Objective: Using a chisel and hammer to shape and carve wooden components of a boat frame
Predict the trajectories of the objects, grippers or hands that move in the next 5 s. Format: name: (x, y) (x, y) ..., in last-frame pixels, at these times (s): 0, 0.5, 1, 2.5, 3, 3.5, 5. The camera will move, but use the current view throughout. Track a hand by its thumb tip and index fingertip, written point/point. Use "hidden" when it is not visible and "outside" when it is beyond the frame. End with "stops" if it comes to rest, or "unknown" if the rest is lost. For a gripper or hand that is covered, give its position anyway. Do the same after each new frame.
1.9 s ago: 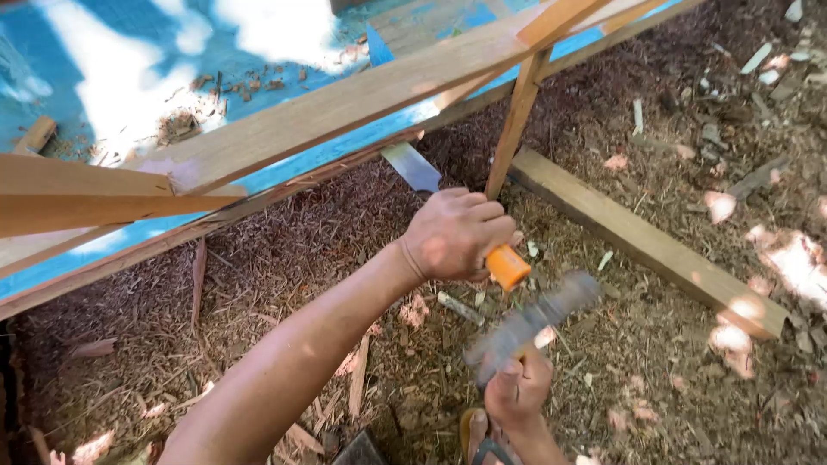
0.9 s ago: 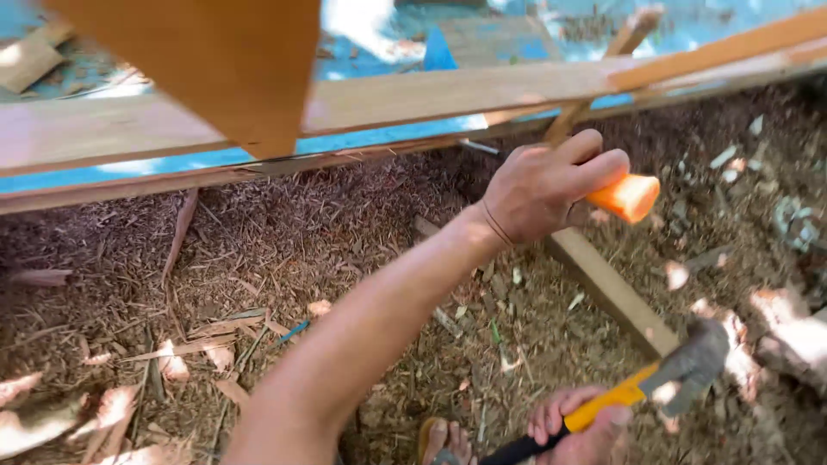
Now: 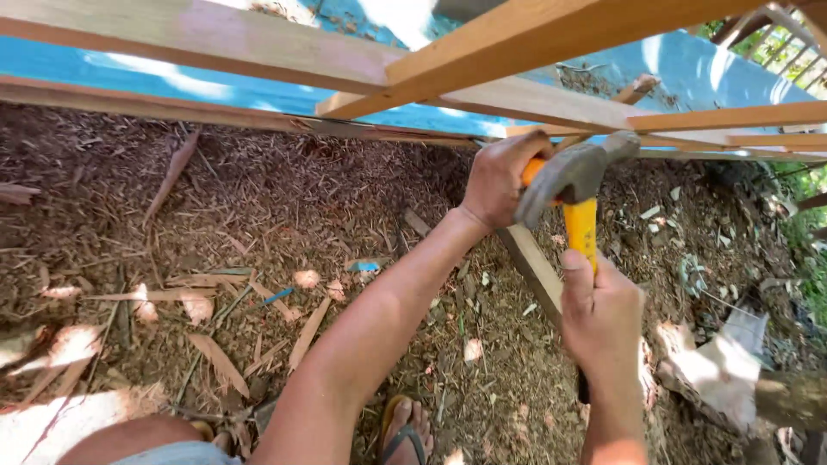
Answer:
chisel with orange handle: (535, 174) (585, 185) (572, 183) (595, 270) (558, 258) (530, 264) (491, 317)
claw hammer with yellow and black handle: (581, 235) (660, 321) (594, 250) hidden (441, 357) (492, 353) (459, 362)
left hand: (560, 171)/(550, 156) (593, 173)/(582, 167) (580, 186)/(582, 171) (607, 261)/(601, 253) (578, 246)/(565, 238) (558, 261)/(541, 247) (477, 306)/(482, 308)
right hand: (578, 259)/(574, 298) (657, 325)/(612, 359) (592, 278)/(571, 307) unknown

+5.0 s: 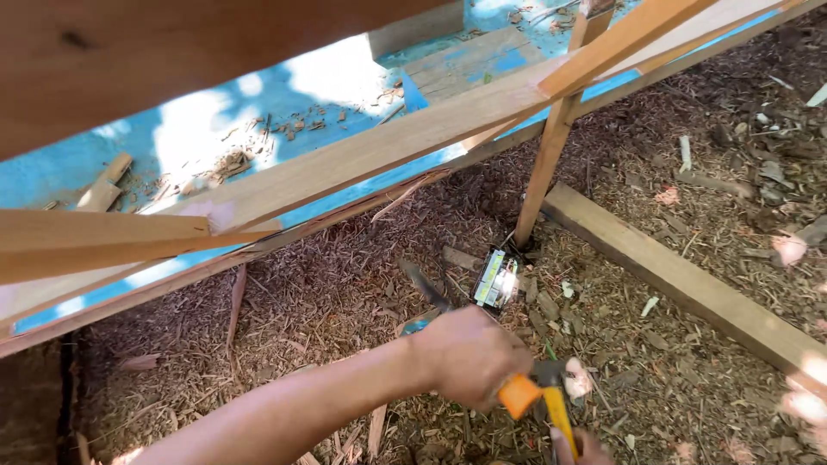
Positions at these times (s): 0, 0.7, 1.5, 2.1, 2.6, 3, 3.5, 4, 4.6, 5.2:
chisel with orange handle: (510, 387) (393, 442) (565, 412) (704, 282) (717, 230) (570, 181) (552, 165) (491, 212) (488, 241) (458, 270)
claw hammer with yellow and black handle: (558, 413) (565, 414) (571, 416) (586, 393) (689, 404) outside outside (605, 324) (612, 443) (572, 395)
long thin wood sliver: (406, 195) (462, 181) (462, 216) stops
left hand: (490, 376)/(493, 381) (381, 455)/(385, 443) (576, 382)/(582, 366) (763, 274)/(759, 204) (710, 197)/(753, 165) (586, 167)/(573, 128) (561, 147)/(544, 118) (509, 184)/(498, 179) (489, 209)/(482, 199) (453, 247)/(455, 244)
right hand: (562, 437)/(570, 442) (462, 192)/(470, 221) (555, 424)/(578, 428) (581, 418)/(577, 439) (700, 429)/(657, 441) outside outside (574, 360)/(580, 388) (582, 458)/(587, 418) (549, 423)/(558, 408)

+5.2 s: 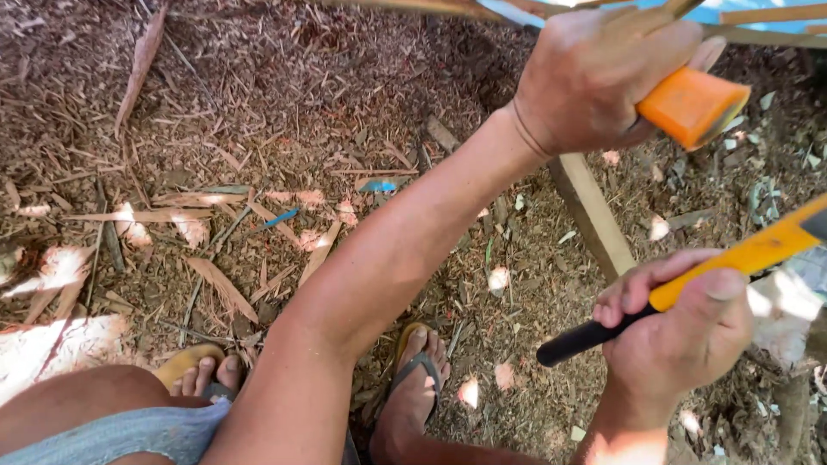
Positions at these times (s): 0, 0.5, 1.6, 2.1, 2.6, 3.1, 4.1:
chisel with orange handle: (665, 98) (654, 100) (663, 95) (680, 92) (557, 49) (587, 12) outside
claw hammer with yellow and black handle: (730, 265) (707, 291) (632, 256) (714, 250) outside outside (671, 191)
left hand: (715, 59)/(673, 65) (683, 71)/(657, 69) (688, 61)/(685, 43) (682, 60)/(668, 51) (582, 29)/(568, 8) outside outside
right hand: (725, 282)/(656, 277) (675, 290)/(634, 279) (616, 255)/(579, 251) (692, 247)/(637, 274) outside outside (638, 230)/(618, 265)

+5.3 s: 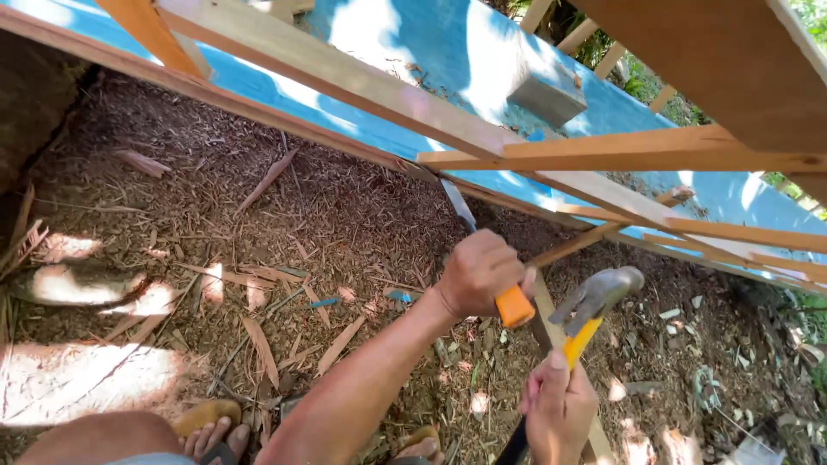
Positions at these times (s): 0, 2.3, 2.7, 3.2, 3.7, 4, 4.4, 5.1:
chisel with orange handle: (508, 296) (510, 246) (508, 262) (494, 231) (485, 211) (477, 236) (513, 277) (530, 263)
claw hammer with yellow and black handle: (576, 344) (540, 311) (598, 386) (516, 317) (527, 300) (517, 309) (594, 386) (553, 456)
left hand: (533, 269)/(512, 283) (529, 218)/(515, 230) (526, 236)/(503, 255) (509, 200)/(485, 222) (498, 184)/(482, 202) (494, 208)/(475, 229) (532, 249)/(514, 256) (537, 242)/(529, 237)
right hand: (557, 353)/(535, 379) (521, 331)/(508, 346) (592, 385)/(562, 392) (518, 351)/(502, 364) (507, 328)/(497, 368) (523, 346)/(505, 361) (581, 389)/(556, 403) (614, 459)/outside

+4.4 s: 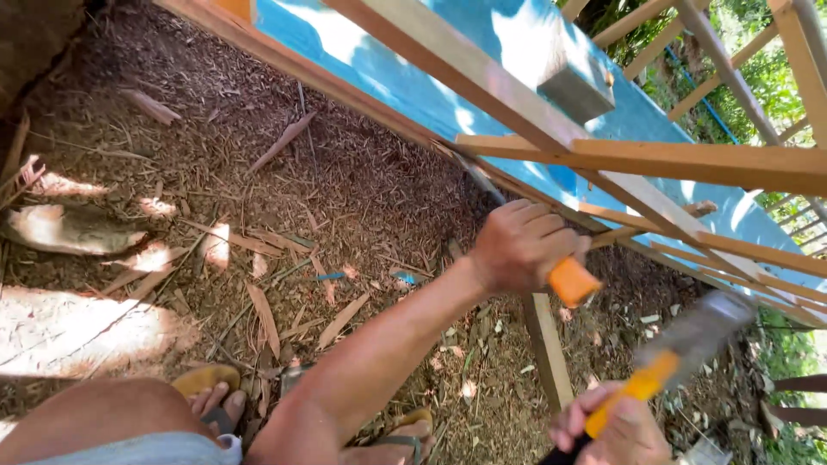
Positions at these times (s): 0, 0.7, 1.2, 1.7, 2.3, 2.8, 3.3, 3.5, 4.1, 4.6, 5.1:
chisel with orange handle: (563, 274) (582, 261) (589, 244) (586, 229) (563, 270) (556, 245) (557, 242) (524, 290) (592, 261) (598, 254) (615, 268)
claw hammer with yellow and black handle: (633, 391) (577, 454) (603, 449) (627, 444) (610, 405) (558, 315) (563, 330) (566, 379) outside (632, 398) (649, 396)
left hand: (589, 248)/(566, 252) (593, 241)/(586, 234) (599, 226)/(587, 225) (597, 208)/(583, 206) (585, 242)/(561, 252) (585, 233)/(565, 228) (577, 222)/(552, 233) (557, 252)/(528, 265) (612, 235)/(595, 247) (607, 235)/(596, 236) (625, 241)/(614, 239)
right hand: (620, 394)/(589, 404) (643, 463)/outside unknown

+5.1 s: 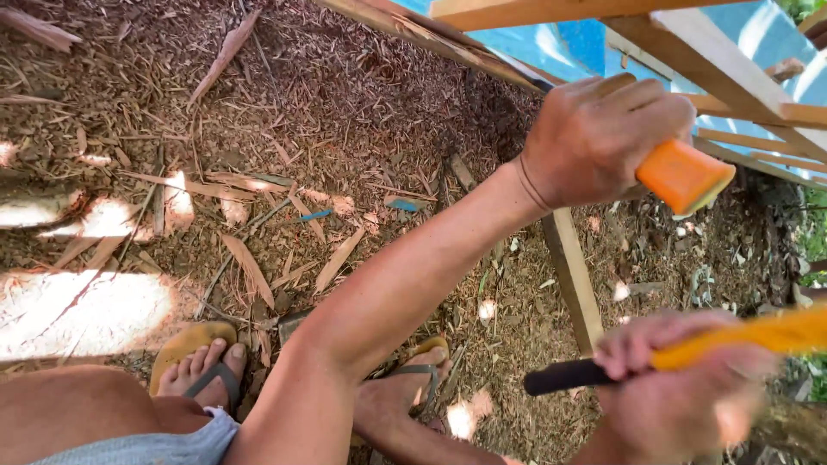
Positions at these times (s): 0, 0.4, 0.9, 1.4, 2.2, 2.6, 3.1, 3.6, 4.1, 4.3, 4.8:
chisel with orange handle: (665, 168) (654, 158) (632, 167) (647, 153) (558, 216) (646, 151) (625, 142) (533, 236) (598, 159) (603, 152) (582, 154)
claw hammer with yellow and black handle: (711, 346) (619, 278) (733, 396) (752, 410) (605, 288) (790, 438) (634, 273) (604, 291) (712, 421) (674, 408) (654, 353)
left hand: (683, 126)/(667, 124) (667, 113)/(655, 120) (657, 137)/(643, 136) (649, 118)/(650, 117) (610, 157)/(570, 175) (664, 120)/(651, 126) (655, 88)/(625, 110) (578, 197)/(549, 202) (615, 104)/(610, 124) (618, 106)/(606, 120) (602, 115)/(586, 115)
right hand: (727, 343)/(657, 337) (664, 308)/(612, 300) (796, 418)/(719, 369) (747, 380)/(718, 386) (616, 287)/(563, 313) (787, 439)/(767, 399) (633, 287)/(582, 305) (589, 311)/(557, 334) (693, 416)/(644, 402) (671, 396)/(632, 374) (628, 352)/(634, 312)

